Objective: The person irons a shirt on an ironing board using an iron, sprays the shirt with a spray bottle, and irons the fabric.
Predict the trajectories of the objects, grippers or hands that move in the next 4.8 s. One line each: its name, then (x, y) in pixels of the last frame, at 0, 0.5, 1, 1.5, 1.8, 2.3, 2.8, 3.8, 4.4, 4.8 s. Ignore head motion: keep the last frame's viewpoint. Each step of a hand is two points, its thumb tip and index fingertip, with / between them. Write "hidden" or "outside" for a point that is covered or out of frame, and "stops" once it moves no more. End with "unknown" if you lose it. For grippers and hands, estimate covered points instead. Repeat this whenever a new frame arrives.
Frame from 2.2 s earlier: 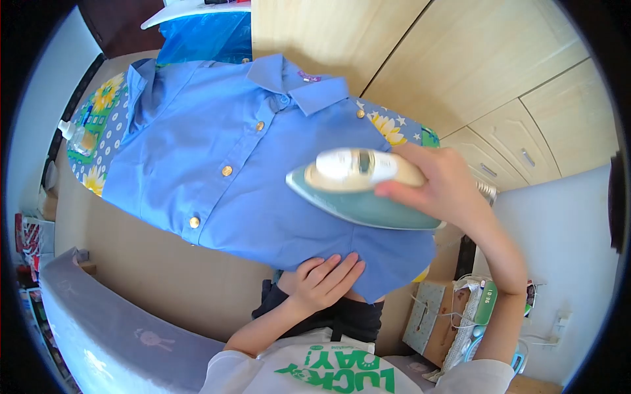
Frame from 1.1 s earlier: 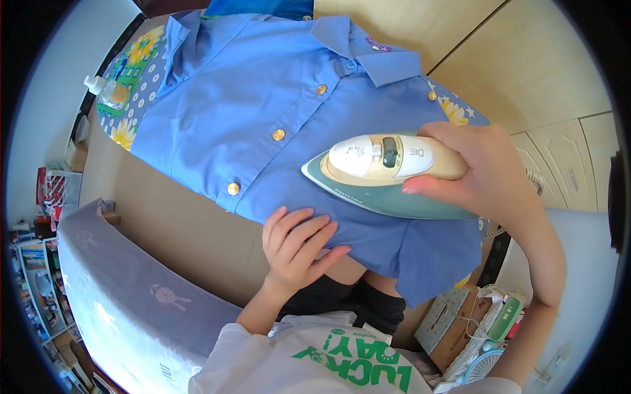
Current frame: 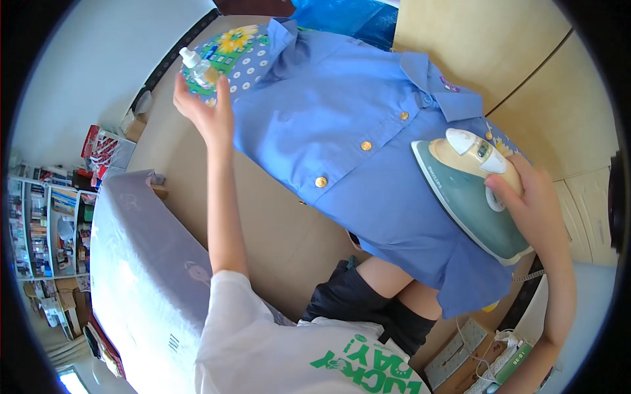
teal and cream iron: (473, 195) (487, 198) stops
small clear spray bottle: (201, 69) (222, 82) (460, 259) (425, 232) (426, 232) (426, 231) (427, 230) (372, 296) (357, 295) (277, 231)
left hand: (226, 81)/(183, 77) (252, 99)/(218, 82) (415, 283)/(410, 263) (397, 257)/(400, 255) (396, 257)/(401, 257) (397, 259)/(401, 257) (394, 258)/(400, 257) (370, 282)/(366, 262) (361, 290)/(354, 267) (276, 226)/(254, 200)
right hand: (487, 181)/(503, 175) (472, 228)/(510, 150) (436, 265)/(465, 221) (411, 238)/(416, 207) (415, 235)/(421, 205) (415, 233)/(422, 206) (417, 230)/(425, 206) (356, 298)/(352, 308) (357, 306)/(350, 303) (400, 248)/(401, 232)

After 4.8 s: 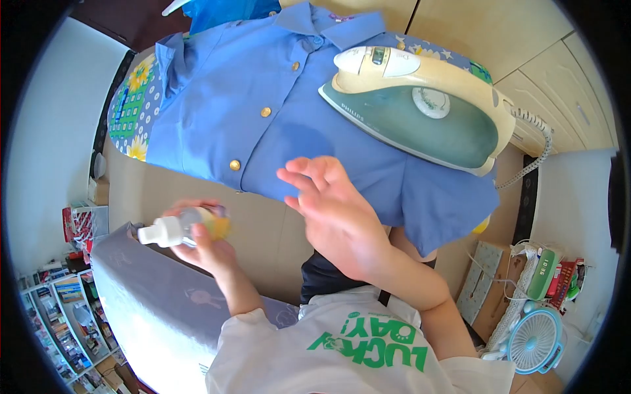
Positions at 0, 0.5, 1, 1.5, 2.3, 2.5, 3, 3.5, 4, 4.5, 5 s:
teal and cream iron: (420, 106) (420, 106) (420, 106) (420, 106) (420, 106) (420, 106) (420, 106) (420, 106) (420, 106) (412, 107) (376, 111)
small clear spray bottle: (189, 228) (121, 152) (111, 141) (117, 120) stops
left hand: (197, 223)/(177, 208) (122, 138)/(113, 139) (112, 128)/(101, 132) (124, 106)/(110, 116) (361, 237)/(359, 224) (370, 233)/(362, 212) (264, 171)/(257, 148) (268, 181)/(263, 162) (319, 203)/(313, 197) (334, 207)/(337, 200) (326, 212)/(338, 201)
right hand: (306, 198)/(307, 181) (304, 122)/(300, 120) (307, 136)/(302, 135) (274, 235)/(267, 211) (371, 243)/(370, 232) (376, 249)/(372, 234) (363, 252)/(361, 243) (373, 268)/(375, 254) (344, 241)/(349, 213) (437, 104)/(418, 54) (361, 110)/(364, 67)

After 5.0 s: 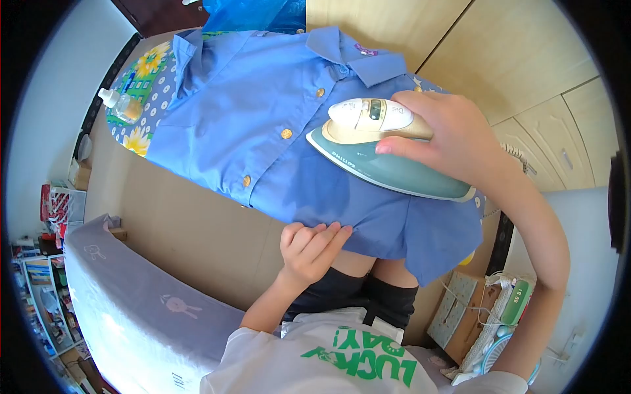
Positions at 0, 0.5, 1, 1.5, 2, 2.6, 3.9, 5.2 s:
teal and cream iron: (391, 150) (387, 161) (380, 143) (371, 158) (369, 141) (356, 162) (348, 157) (345, 182)
left hand: (331, 237)/(345, 229) (330, 238)/(346, 229) (332, 236)/(347, 229) (333, 238)/(347, 228) (331, 236)/(346, 230) (303, 238)/(298, 234) (248, 191)/(245, 177) (239, 190)/(244, 176)
right hand: (390, 152)/(398, 111) (382, 163)/(403, 131) (363, 136)/(396, 111) (361, 153)/(387, 120) (356, 146)/(379, 113) (353, 176)/(370, 131) (339, 174)/(371, 134) (343, 190)/(355, 146)

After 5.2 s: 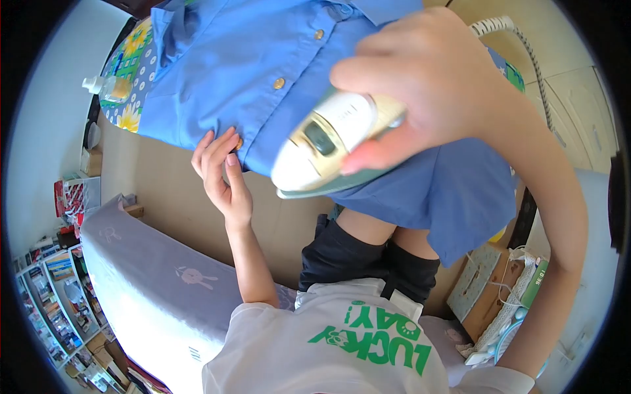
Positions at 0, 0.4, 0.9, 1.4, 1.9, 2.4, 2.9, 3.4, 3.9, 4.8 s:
teal and cream iron: (355, 136) (355, 128) (361, 118) (381, 58) (476, 12) (492, 86) (438, 87) (386, 110) (368, 102) (342, 119)
left hand: (231, 154)/(237, 137) (227, 155)/(235, 137) (225, 156)/(234, 138) (228, 156)/(235, 136) (256, 158)/(235, 141) (273, 155)/(235, 136) (247, 158)/(236, 137) (247, 156)/(236, 138) (246, 155)/(234, 138) (244, 168)/(240, 170)
right hand: (346, 145)/(359, 85) (342, 130)/(374, 73) (342, 118)/(381, 66) (336, 67)/(393, 31) outside (493, 33)/(509, 61) (438, 53)/(447, 47) (395, 92)/(407, 62) (359, 95)/(398, 67) (342, 113)/(377, 71)

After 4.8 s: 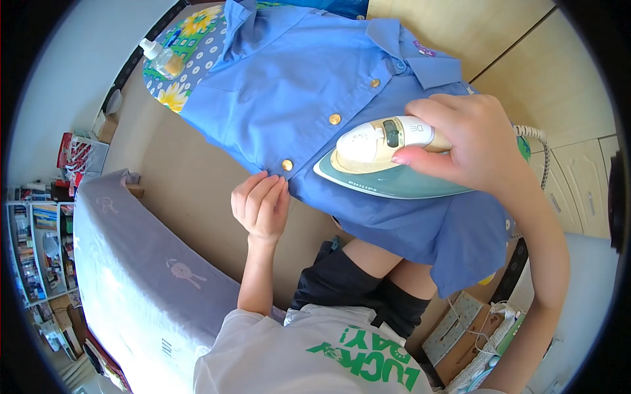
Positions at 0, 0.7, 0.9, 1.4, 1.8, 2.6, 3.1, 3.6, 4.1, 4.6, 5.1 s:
teal and cream iron: (396, 161) (395, 164) (398, 163) (396, 162) (398, 161) (395, 169) (402, 180) (400, 175) (401, 162) stops
left hand: (282, 180)/(281, 180) (269, 160)/(276, 150) (251, 104)/(252, 97) (279, 47)/(265, 46) (275, 49)/(272, 41) (292, 159)/(302, 139) (275, 147)/(290, 131) stops
right hand: (398, 156)/(430, 130) (405, 165)/(421, 132) (403, 164)/(422, 131) (403, 164)/(426, 135) (398, 154)/(428, 129) (404, 170)/(422, 131) (413, 174)/(427, 139) (411, 184)/(414, 140) (405, 168)/(415, 128) (397, 167)/(417, 134) (398, 168)/(419, 138)

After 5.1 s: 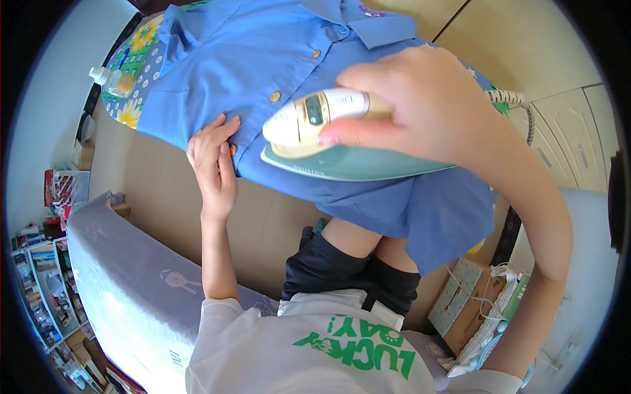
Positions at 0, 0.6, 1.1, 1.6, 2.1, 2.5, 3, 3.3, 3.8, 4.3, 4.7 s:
teal and cream iron: (347, 137) (361, 158) (369, 144) (369, 157) (357, 155) (358, 144) (387, 101) (380, 128) (448, 76) (395, 104) (379, 146)
left hand: (224, 141)/(236, 126) (221, 142)/(234, 125) (214, 144)/(224, 128) (221, 144)/(234, 127) (221, 144)/(234, 127) (221, 144)/(235, 125) (223, 142)/(236, 125) (223, 142)/(235, 125) (239, 149)/(238, 128) (253, 153)/(256, 127) (244, 147)/(254, 125)
right hand: (342, 142)/(364, 104) (339, 160)/(366, 113) (324, 142)/(348, 100) (357, 165)/(372, 126) (345, 168)/(382, 124) (343, 154)/(380, 113) (352, 78)/(389, 62) (351, 114)/(381, 86) (447, 30)/(451, 41) (377, 94)/(400, 78) (403, 167)/(395, 116)

